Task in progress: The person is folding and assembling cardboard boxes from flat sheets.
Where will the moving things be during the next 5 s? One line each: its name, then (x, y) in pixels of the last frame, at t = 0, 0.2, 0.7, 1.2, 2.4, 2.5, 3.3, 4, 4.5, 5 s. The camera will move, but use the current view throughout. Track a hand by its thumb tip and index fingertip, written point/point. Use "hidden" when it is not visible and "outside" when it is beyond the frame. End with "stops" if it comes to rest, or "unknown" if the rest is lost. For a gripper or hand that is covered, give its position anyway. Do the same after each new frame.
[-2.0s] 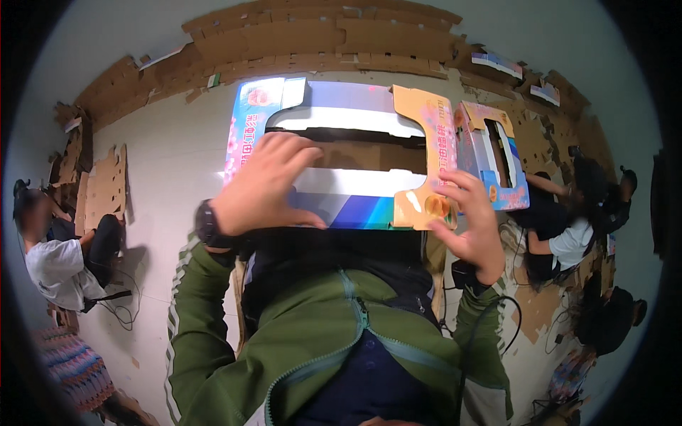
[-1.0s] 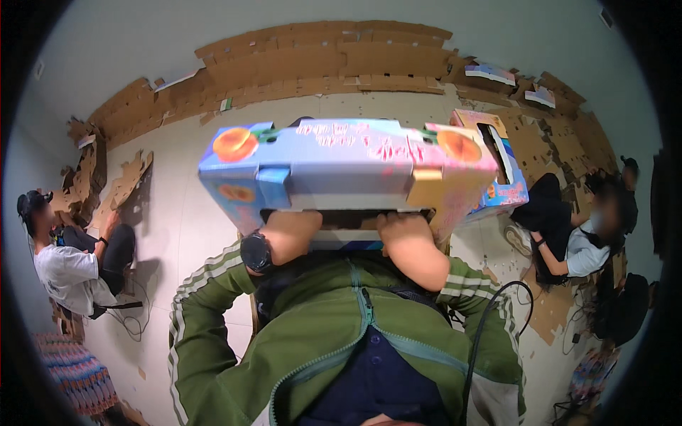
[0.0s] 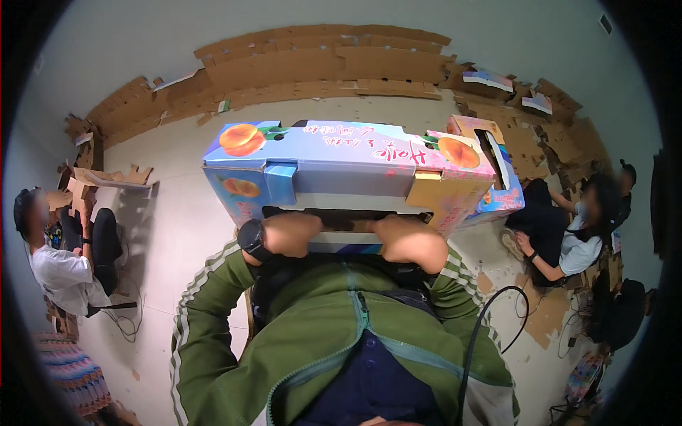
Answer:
left hand: (297, 245)/(314, 234) (295, 240)/(312, 226) (296, 169)/(304, 157) (271, 154)/(302, 134) (285, 152)/(297, 138) (288, 150)/(296, 137) (284, 149)/(293, 131) (279, 149)/(288, 133) (382, 194)/(387, 167) (401, 198)/(402, 163)
right hand: (390, 249)/(372, 228) (389, 244)/(380, 228) (391, 234)/(375, 218) (384, 250)/(382, 238) (388, 252)/(384, 230) (387, 252)/(384, 230) (387, 251)/(386, 237) (402, 228)/(408, 185) (402, 190)/(416, 131) (401, 189)/(419, 133)

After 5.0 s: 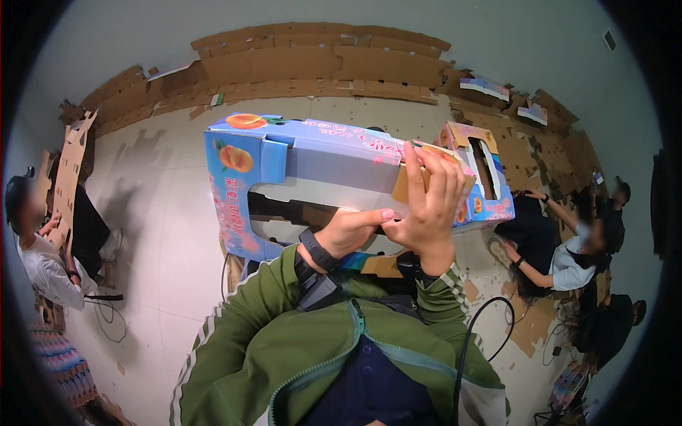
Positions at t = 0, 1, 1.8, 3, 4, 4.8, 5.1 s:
left hand: (387, 213)/(391, 175) (382, 194)/(390, 177) (386, 192)/(394, 175) (291, 244)/(297, 207) (291, 241)/(253, 175) (265, 233)/(246, 194) (271, 240)/(248, 197)
right hand: (388, 204)/(410, 146) (385, 208)/(408, 146) (413, 184)/(418, 172) (375, 276)/(383, 221) (394, 251)/(406, 211) (429, 227)/(421, 212) (434, 227)/(425, 212)

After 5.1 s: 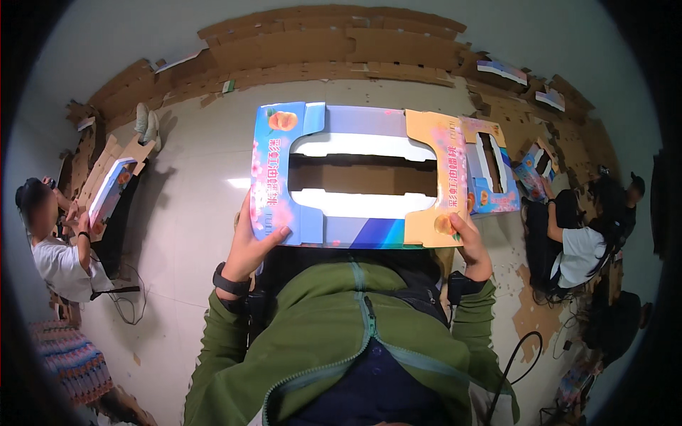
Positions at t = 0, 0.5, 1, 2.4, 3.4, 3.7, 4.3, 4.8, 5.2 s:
colorful peach-print cardboard box: (360, 176) (361, 176) (360, 172) (368, 175) (368, 165) (391, 153) (421, 155) (415, 150) (396, 140)
left hand: (286, 229)/(262, 186) (318, 154)/(303, 95) (324, 162)/(322, 101) (318, 155)/(320, 101) (320, 156)/(310, 110) (345, 172)/(336, 164) (392, 185)/(375, 180) (365, 171)/(377, 188) (360, 174)/(359, 160)
right hand: (453, 215)/(444, 198) (418, 157)/(433, 113) (395, 161)/(404, 108) outside (429, 212)/(420, 166) (430, 209)/(442, 180) (374, 219)/(427, 163) (397, 224)/(429, 164) (368, 201)/(406, 152)

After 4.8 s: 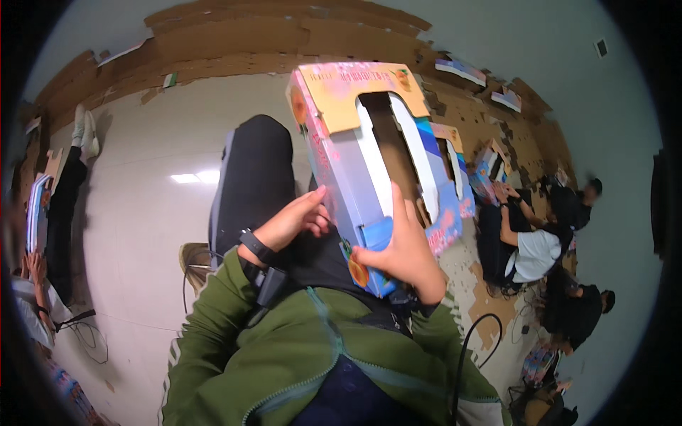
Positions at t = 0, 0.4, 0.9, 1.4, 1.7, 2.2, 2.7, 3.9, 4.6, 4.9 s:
colorful peach-print cardboard box: (378, 168) (358, 158) (362, 166) (362, 170) (363, 170) (362, 170) (359, 174) (354, 162) (319, 175) (324, 176)
left hand: (321, 191)/(333, 207) (317, 197)/(313, 175) (317, 195)/(313, 177) (315, 192)/(312, 176) (323, 219)/(314, 178) (325, 230)/(313, 177) (323, 229)/(312, 176) (264, 210)/(259, 140) (350, 216)/(354, 203) (375, 223)/(376, 217)
right hand: (359, 251)/(394, 185) (329, 232)/(372, 176) (334, 233)/(374, 181) (332, 238)/(366, 199) (334, 233)/(364, 200) (346, 231)/(330, 199) (344, 229)/(329, 195) (286, 232)/(308, 192) (388, 215)/(387, 198) (391, 213)/(385, 194)

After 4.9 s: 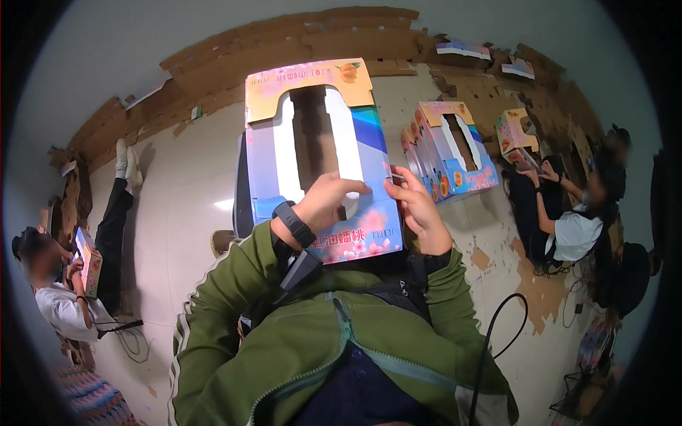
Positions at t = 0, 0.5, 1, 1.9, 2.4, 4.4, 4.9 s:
left hand: (368, 189)/(372, 186) (371, 193)/(376, 177) (370, 194)/(375, 178) (370, 196)/(368, 177) (303, 208)/(295, 181) (362, 199)/(341, 180) (368, 205)/(347, 200)

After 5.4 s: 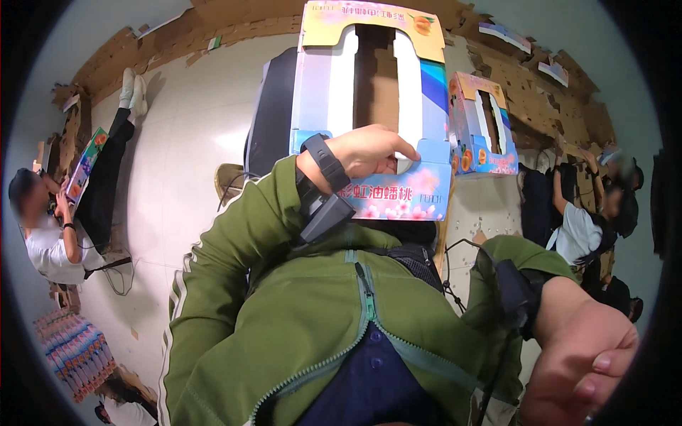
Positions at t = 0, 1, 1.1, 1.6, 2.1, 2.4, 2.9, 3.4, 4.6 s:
left hand: (415, 155)/(416, 152) (413, 165)/(414, 159) (414, 163)/(418, 156) (413, 163)/(413, 159) (418, 144)/(412, 123) (314, 34)/(303, 23) (315, 43)/(317, 61) (309, 50)/(310, 66) (438, 64)/(433, 65)

